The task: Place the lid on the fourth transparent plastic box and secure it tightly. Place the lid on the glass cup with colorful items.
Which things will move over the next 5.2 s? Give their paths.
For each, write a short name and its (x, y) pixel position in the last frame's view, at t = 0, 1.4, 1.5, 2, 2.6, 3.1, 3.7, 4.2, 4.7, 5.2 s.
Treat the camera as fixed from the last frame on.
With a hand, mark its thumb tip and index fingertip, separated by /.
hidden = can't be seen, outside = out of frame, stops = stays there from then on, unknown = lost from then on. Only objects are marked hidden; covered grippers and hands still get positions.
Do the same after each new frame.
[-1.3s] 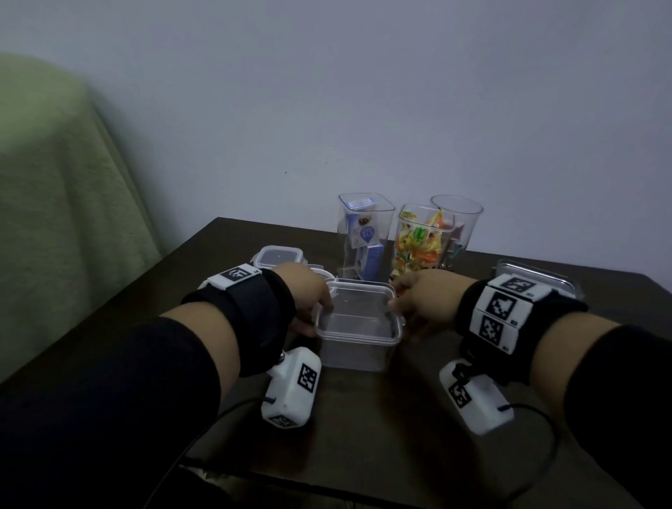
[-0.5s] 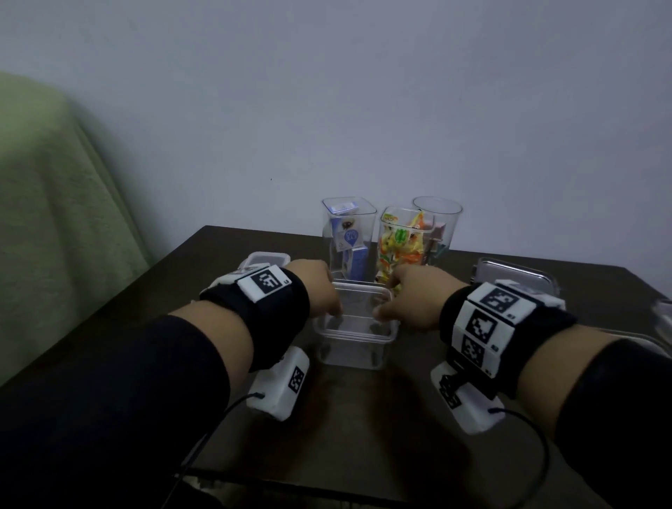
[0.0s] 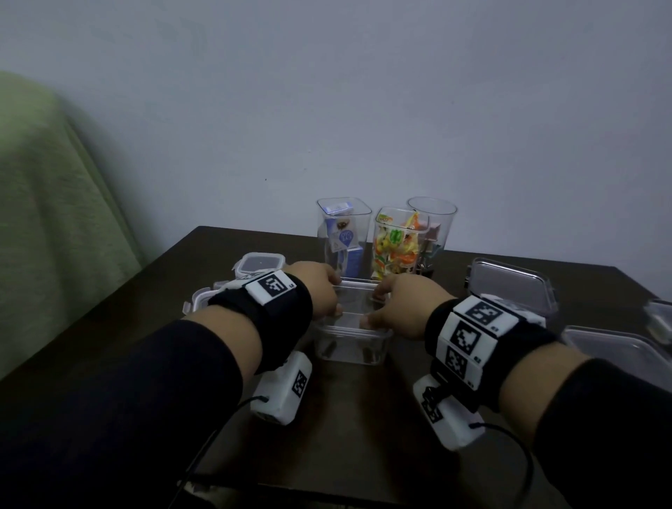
clear rectangular plastic box: (352, 336) (344, 356) (334, 358) (240, 367) (187, 380) (125, 317) stops
clear rectangular clip lid: (354, 309) (345, 322) (337, 323) (254, 337) (199, 344) (130, 306) stops
clear cup with colorful items: (399, 245) (399, 245) (399, 245) (399, 245) (390, 260) (380, 283) (410, 289) (407, 289) (385, 313) (386, 314)
left hand: (343, 307)/(340, 278) (288, 294)/(268, 289) (291, 287)/(264, 282) (317, 294)/(296, 276) (265, 342)/(245, 287) (285, 280)/(262, 254) (356, 307)/(331, 297) (290, 266)/(270, 263) (259, 274)/(238, 276) (301, 264)/(281, 268)
right hand: (357, 318)/(375, 299) (366, 330)/(376, 314) (358, 333)/(368, 318) (316, 305)/(311, 276) (384, 232)/(413, 200) (384, 255)/(409, 212) (403, 257)/(432, 214) (379, 254)/(413, 206) (360, 282)/(379, 220) (359, 288)/(378, 218)

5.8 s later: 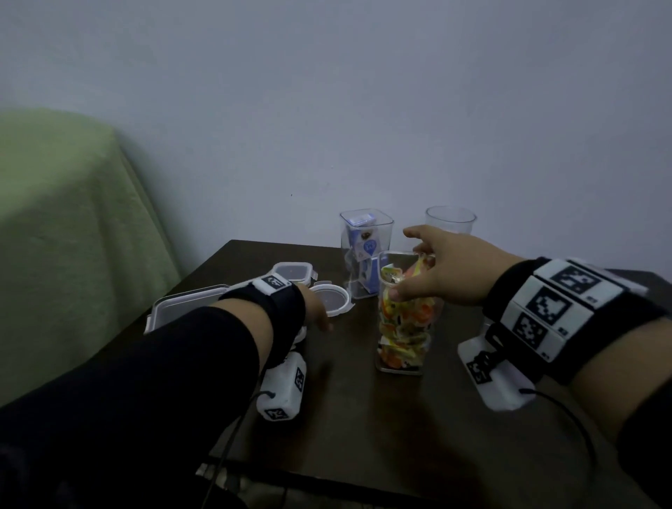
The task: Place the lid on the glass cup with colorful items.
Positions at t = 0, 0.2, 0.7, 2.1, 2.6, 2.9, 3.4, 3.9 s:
square clip lid: (297, 335) (294, 325) (287, 299) (414, 269) (413, 268) (413, 261) stops
left hand: (326, 325)/(306, 301) (331, 347)/(308, 324) (308, 260)/(307, 258) (398, 254)/(386, 259) (398, 248)/(376, 253) (408, 252)/(384, 217) (404, 253)/(390, 224) (415, 259)/(400, 232)
right hand: (386, 294)/(401, 227) (386, 294)/(402, 227) (384, 273)/(408, 220) (418, 250)/(425, 260) (426, 241)/(430, 256) (418, 254)/(433, 228) (418, 257)/(436, 223) (417, 260)/(429, 226)

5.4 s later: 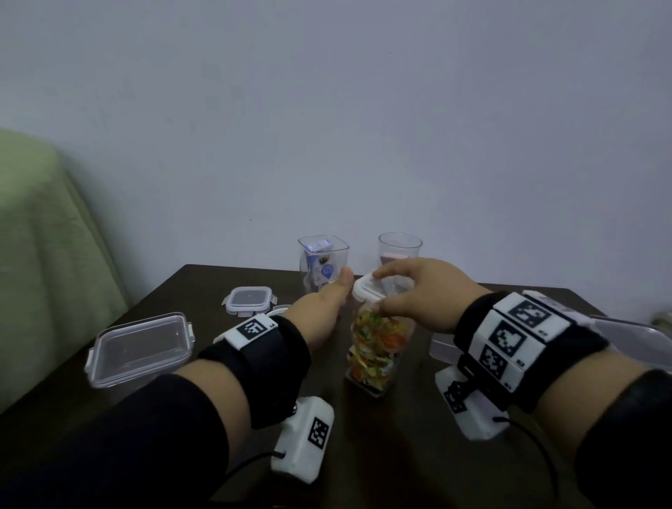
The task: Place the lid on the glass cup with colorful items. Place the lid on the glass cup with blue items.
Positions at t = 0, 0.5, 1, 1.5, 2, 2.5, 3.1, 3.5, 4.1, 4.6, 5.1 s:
clear cup with colorful items: (378, 344) (462, 357) (492, 353) (471, 377) (471, 377) (471, 377) (471, 377) (471, 377) (471, 377) (471, 377) hidden
square clip lid: (382, 290) (466, 299) (497, 299) hidden hidden hidden hidden hidden hidden hidden hidden
clear cup with blue items: (323, 265) (323, 265) (323, 265) (323, 265) (296, 265) (349, 293) (355, 271) (362, 268) (359, 278) (361, 296) (359, 308)
square clip lid: (250, 300) (250, 300) (250, 300) (250, 300) (250, 300) (250, 300) (267, 293) (277, 288) (309, 246) (364, 264) (362, 272)
left hand: (361, 254)/(353, 286) (349, 307)/(334, 316) (339, 316)/(326, 336) (309, 294)/(293, 303) (304, 288)/(291, 307) (324, 290)/(307, 307) (284, 287)/(268, 293) (283, 292)/(266, 273) (313, 256)/(287, 222) (359, 287)/(358, 219) (357, 268)/(327, 250)
right hand: (373, 305)/(371, 273) (457, 318)/(454, 286) (486, 317)/(486, 287) (322, 245)/(347, 220) (304, 261)/(331, 256) (344, 292)/(377, 272) (341, 289)/(374, 241) (341, 289)/(374, 237) (339, 287)/(370, 236) (370, 240)/(372, 254) (376, 270)/(379, 265)

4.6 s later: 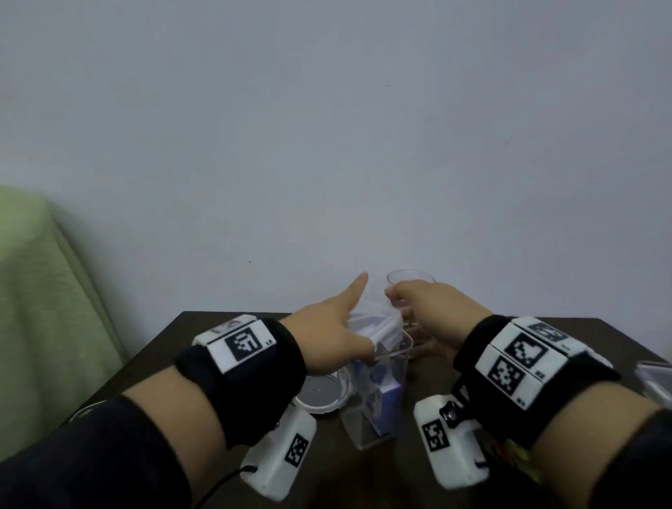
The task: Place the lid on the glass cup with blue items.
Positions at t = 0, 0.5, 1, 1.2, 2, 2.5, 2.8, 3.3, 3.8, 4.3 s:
clear cup with blue items: (375, 390) (372, 391) (370, 392) (369, 392) (374, 393) (373, 402) (373, 401) (363, 421) (252, 388) (240, 343)
square clip lid: (375, 327) (372, 332) (371, 335) (370, 336) (372, 334) (372, 340) (371, 340) (365, 351) (256, 325) (239, 313)
round clear cup with binder clips: (411, 284) (411, 284) (411, 284) (411, 284) (411, 284) (411, 284) (411, 284) (411, 284) (411, 284) (396, 313)
left hand: (370, 350)/(364, 266) (367, 326)/(331, 300) (351, 338)/(342, 314) (350, 338)/(341, 313) (356, 324)/(344, 294) (374, 366)/(359, 316) (372, 371)/(357, 305) (374, 392)/(354, 303) (280, 345)/(247, 289) (360, 342)/(329, 280)
right hand: (379, 293)/(382, 306) (388, 324)/(391, 318) (385, 336)/(387, 324) (386, 339)/(388, 322) (390, 320)/(392, 314) (385, 340)/(388, 318) (383, 352)/(368, 317) (358, 360)/(367, 323) (371, 294)/(400, 274) (391, 288)/(416, 275)

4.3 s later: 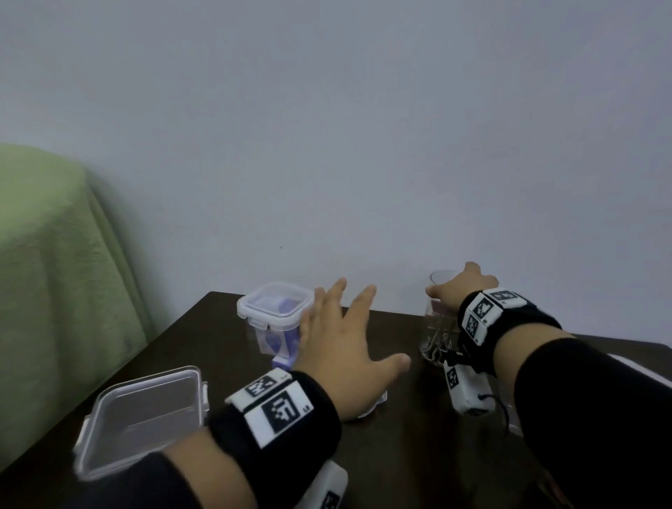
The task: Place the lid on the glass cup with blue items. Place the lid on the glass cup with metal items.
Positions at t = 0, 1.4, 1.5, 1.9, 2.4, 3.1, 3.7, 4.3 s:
round clear cup with binder clips: (442, 320) (426, 416) (428, 416) (428, 416) (423, 422) (427, 422) (429, 425) (430, 430)
round clip lid: (373, 403) (372, 316) (370, 281) (444, 274) (427, 356) (433, 359) stops
left hand: (407, 352)/(374, 277) (387, 307)/(338, 281) (394, 261)/(349, 255) (436, 242)/(443, 266) (421, 321)/(411, 336) (415, 332)/(407, 324) (411, 325)/(402, 305) (462, 394)/(403, 310)
right hand: (435, 290)/(463, 279) (410, 357)/(433, 288) (414, 334)/(437, 266) (401, 300)/(408, 235) (418, 410)/(398, 309) (428, 345)/(426, 308) (431, 340)/(450, 317) (433, 340)/(445, 328)

